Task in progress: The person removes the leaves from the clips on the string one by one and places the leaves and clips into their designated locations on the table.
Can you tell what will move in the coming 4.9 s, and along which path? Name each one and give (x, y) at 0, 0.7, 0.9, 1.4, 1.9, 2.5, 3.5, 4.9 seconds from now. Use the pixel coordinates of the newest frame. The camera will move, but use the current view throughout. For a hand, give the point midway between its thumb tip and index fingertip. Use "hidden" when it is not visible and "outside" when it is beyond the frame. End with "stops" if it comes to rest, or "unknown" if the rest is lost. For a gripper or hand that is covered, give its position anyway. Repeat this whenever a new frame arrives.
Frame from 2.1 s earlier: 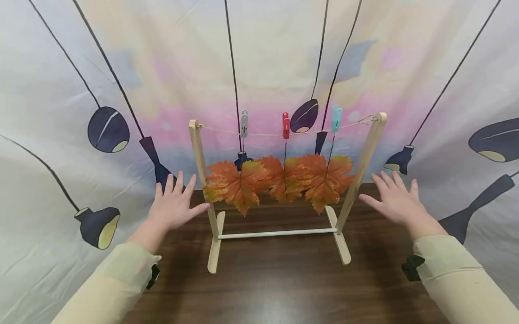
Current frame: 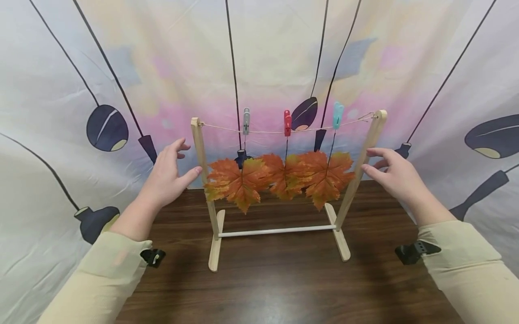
left hand: (186, 152) (186, 149) (189, 150) (189, 152) (202, 155) (214, 157) (235, 157) (242, 150)
right hand: (360, 158) (344, 157) (341, 156) (334, 153) (325, 151) (318, 148) (294, 140) (256, 132)

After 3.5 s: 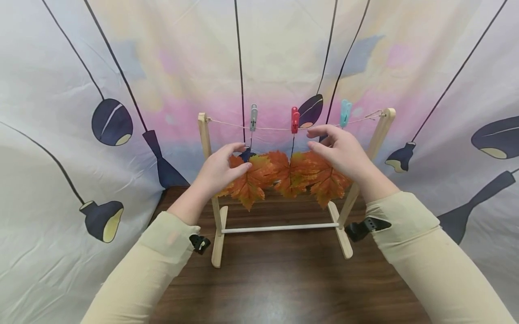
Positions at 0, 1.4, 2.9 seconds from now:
right hand: (301, 138) (263, 129) (244, 108)

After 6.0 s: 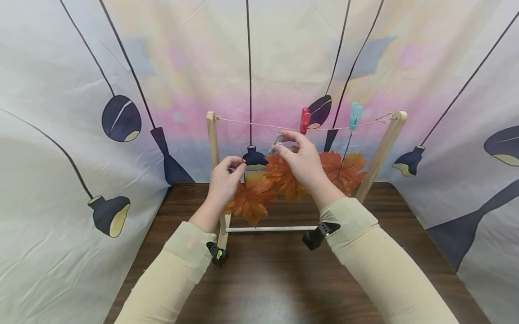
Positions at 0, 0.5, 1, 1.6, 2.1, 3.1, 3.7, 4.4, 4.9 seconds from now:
orange maple leaf: (250, 198) (249, 203) (250, 205) (247, 212) (248, 215) (244, 227) (234, 234) (225, 243) (223, 249)
gray clothespin: (277, 144) (286, 152) (294, 159) (300, 168) (308, 177) (318, 190) (321, 199) (325, 209) (327, 220)
left hand: (238, 163) (239, 169) (240, 171) (237, 173) (238, 178) (237, 190) (232, 195) (228, 205) (229, 211)
right hand: (270, 139) (281, 146) (290, 152) (296, 164) (305, 173) (315, 187) (320, 195) (324, 207) (326, 219)

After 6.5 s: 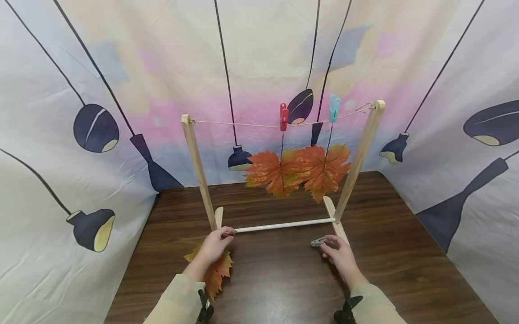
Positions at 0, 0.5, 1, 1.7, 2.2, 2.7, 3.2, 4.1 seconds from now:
orange maple leaf: (212, 269) (208, 267) (199, 272) (196, 270) (194, 272) (196, 287) stops
left hand: (227, 236) (227, 239) (227, 245) (227, 246) (226, 243) (225, 240) (227, 235) (231, 221)
right hand: (318, 241) (319, 246) (319, 248) (319, 250) (319, 250) (319, 247) (317, 241) (315, 217)

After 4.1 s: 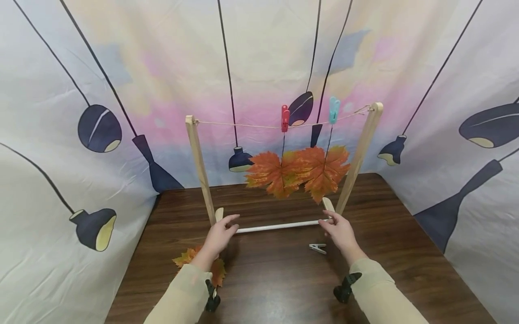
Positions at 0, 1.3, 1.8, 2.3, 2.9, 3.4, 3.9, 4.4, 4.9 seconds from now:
left hand: (232, 221) (232, 200) (231, 191) (231, 183) (235, 173) (235, 166) (236, 162) (243, 159) (251, 158)
right hand: (315, 218) (328, 203) (332, 194) (333, 188) (331, 182) (327, 178) (323, 173) (321, 171) (319, 168)

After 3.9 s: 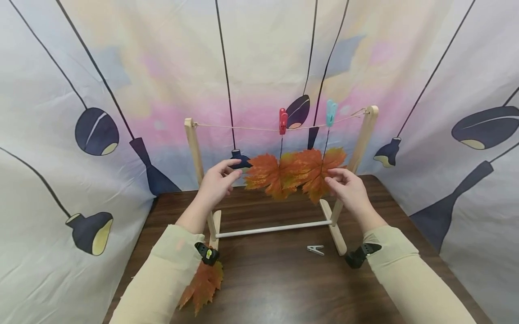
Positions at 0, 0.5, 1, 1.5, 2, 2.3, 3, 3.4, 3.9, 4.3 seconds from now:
left hand: (235, 164) (241, 161) (250, 160) (257, 152) (261, 142) (259, 134) (267, 127) (272, 124) (278, 118) (282, 115)
right hand: (321, 175) (319, 172) (316, 169) (313, 166) (308, 162) (305, 162) (293, 157) (285, 153) (277, 149) (272, 146)

